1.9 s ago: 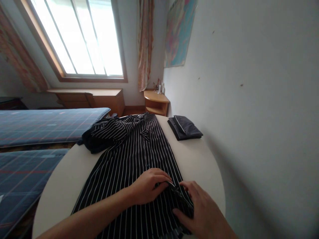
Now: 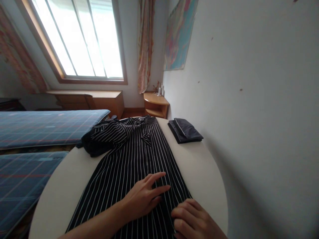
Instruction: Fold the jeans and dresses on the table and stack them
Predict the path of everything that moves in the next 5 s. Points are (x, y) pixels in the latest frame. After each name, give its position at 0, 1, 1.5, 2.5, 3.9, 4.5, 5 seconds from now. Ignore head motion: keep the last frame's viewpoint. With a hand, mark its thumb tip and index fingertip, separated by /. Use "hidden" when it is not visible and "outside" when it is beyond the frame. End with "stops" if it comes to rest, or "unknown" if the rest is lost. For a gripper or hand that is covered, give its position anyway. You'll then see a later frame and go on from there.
black dress with white stripes: (140, 167) (139, 164) (137, 162) (138, 163) (147, 166) (144, 159) (144, 155)
left hand: (157, 195)/(169, 188) (168, 218)/(168, 214) (168, 219)/(168, 217) (168, 227)/(175, 215) (163, 173)/(165, 166) (157, 158)/(158, 148) (156, 157)/(158, 147)
right hand: (177, 226)/(176, 229) (152, 146)/(156, 146) (150, 137)/(152, 137) (146, 141)/(147, 138) (161, 148)/(164, 143) (155, 131)/(159, 127) (151, 129)/(155, 128)

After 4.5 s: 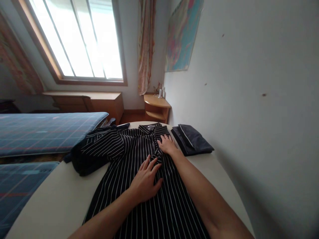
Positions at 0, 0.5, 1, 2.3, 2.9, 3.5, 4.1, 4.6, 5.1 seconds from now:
black dress with white stripes: (145, 178) (144, 173) (145, 173) (144, 172) (145, 174) (146, 173) (143, 172) stops
left hand: (160, 179)/(162, 165) (160, 178)/(162, 163) (160, 178)/(162, 163) (160, 177)/(163, 162) (158, 174)/(160, 161) (159, 170)/(159, 156) (106, 143)/(98, 136) (116, 139)/(119, 137) (128, 144)/(130, 141)
right hand: (158, 141)/(161, 136) (153, 139)/(157, 137) (156, 136)/(156, 137) (156, 130)/(161, 127) (154, 136)/(159, 133) (156, 135)/(161, 132) (159, 132)/(159, 131) (148, 136)/(145, 133) (132, 145)/(130, 143)

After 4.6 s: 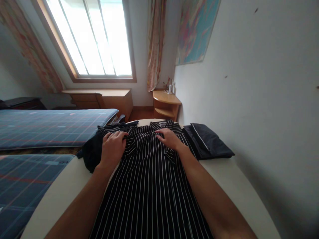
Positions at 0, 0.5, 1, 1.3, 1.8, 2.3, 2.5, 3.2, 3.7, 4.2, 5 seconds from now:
left hand: (124, 139)/(127, 136) (136, 144)/(139, 140) (120, 140)/(114, 133) (117, 136)/(113, 129) (142, 147)/(145, 143) (122, 149)/(127, 145) (124, 156)/(127, 149) (122, 159)/(129, 155) (121, 158)/(128, 155) (121, 157)/(127, 155) (116, 153)/(120, 150)
right hand: (157, 136)/(154, 132) (140, 144)/(139, 142) (144, 143)/(142, 141) (145, 142)/(142, 140) (151, 126)/(150, 125) (150, 152)/(149, 142) (157, 148)/(150, 147) (145, 138)/(146, 137) (137, 130)/(139, 132) unknown

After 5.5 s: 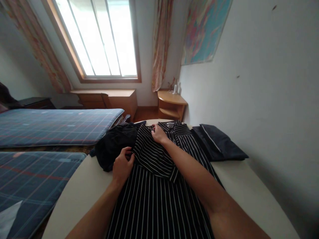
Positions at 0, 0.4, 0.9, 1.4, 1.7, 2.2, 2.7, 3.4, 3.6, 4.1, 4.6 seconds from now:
black dress with white stripes: (159, 176) (160, 177) (162, 177) (165, 176) (166, 177) (167, 177) (162, 178) (162, 180) (163, 181) (165, 183) (162, 181)
left hand: (133, 154)/(131, 148) (133, 154)/(131, 150) (133, 154)/(131, 150) (166, 168)/(168, 155) (187, 172)/(187, 157) (175, 162)/(177, 155) (135, 154)/(132, 149) (132, 154)/(132, 150) (133, 154)/(135, 152) (134, 153)/(136, 148) (134, 156)/(135, 149)
right hand: (152, 131)/(152, 126) (167, 148)/(173, 151) (176, 149)/(176, 149) (187, 156)/(184, 150) (188, 153)/(186, 147) (183, 157)/(181, 155) (177, 161)/(174, 157) (173, 181)/(166, 173) (169, 194)/(163, 171) outside/(157, 200) (156, 159)/(156, 148)

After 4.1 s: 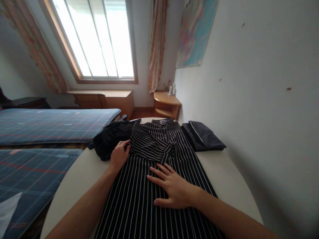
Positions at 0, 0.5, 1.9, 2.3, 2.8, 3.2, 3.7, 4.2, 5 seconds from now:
black dress with white stripes: (154, 167) (153, 167) (152, 163) (153, 164) (155, 164) (162, 163) (169, 164) (169, 162) (166, 164)
left hand: (129, 145)/(130, 141) (129, 147)/(130, 141) (130, 147)/(130, 142) (133, 148)/(134, 143) (137, 149)/(140, 145) (149, 149)/(153, 143) (168, 157)/(171, 149) (168, 160)/(165, 148) (155, 172)/(157, 165)
right hand: (155, 209)/(146, 178) (148, 149)/(148, 140) (137, 121)/(141, 122) (133, 132)/(137, 124) (141, 130)/(143, 126) (150, 124)/(149, 119) (165, 130)/(162, 123) (171, 149)/(172, 141) (169, 148)/(166, 141)

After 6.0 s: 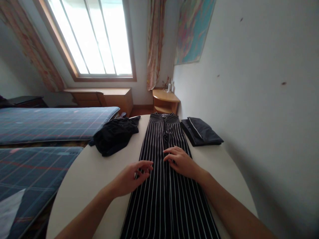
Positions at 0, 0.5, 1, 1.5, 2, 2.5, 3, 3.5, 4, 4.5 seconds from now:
black dress with white stripes: (165, 161) (165, 167) (165, 169) (165, 167) (166, 166) (166, 165) (166, 165) (166, 165) (165, 162) (163, 162)
left hand: (148, 177)/(154, 168) (143, 170)/(148, 162) (143, 171)/(147, 163) (143, 171)/(147, 164) (157, 203)/(170, 206) (160, 222)/(160, 227) (166, 217)/(178, 220) (175, 230)/(175, 228) outside/(188, 219) (172, 213)/(181, 188)
right hand: (169, 161)/(164, 163) outside/(149, 231) outside outside (171, 166)/(165, 165) (175, 183)/(171, 185) (173, 181)/(165, 183) (170, 173)/(164, 164) (166, 153)/(170, 142) (164, 150)/(165, 142)

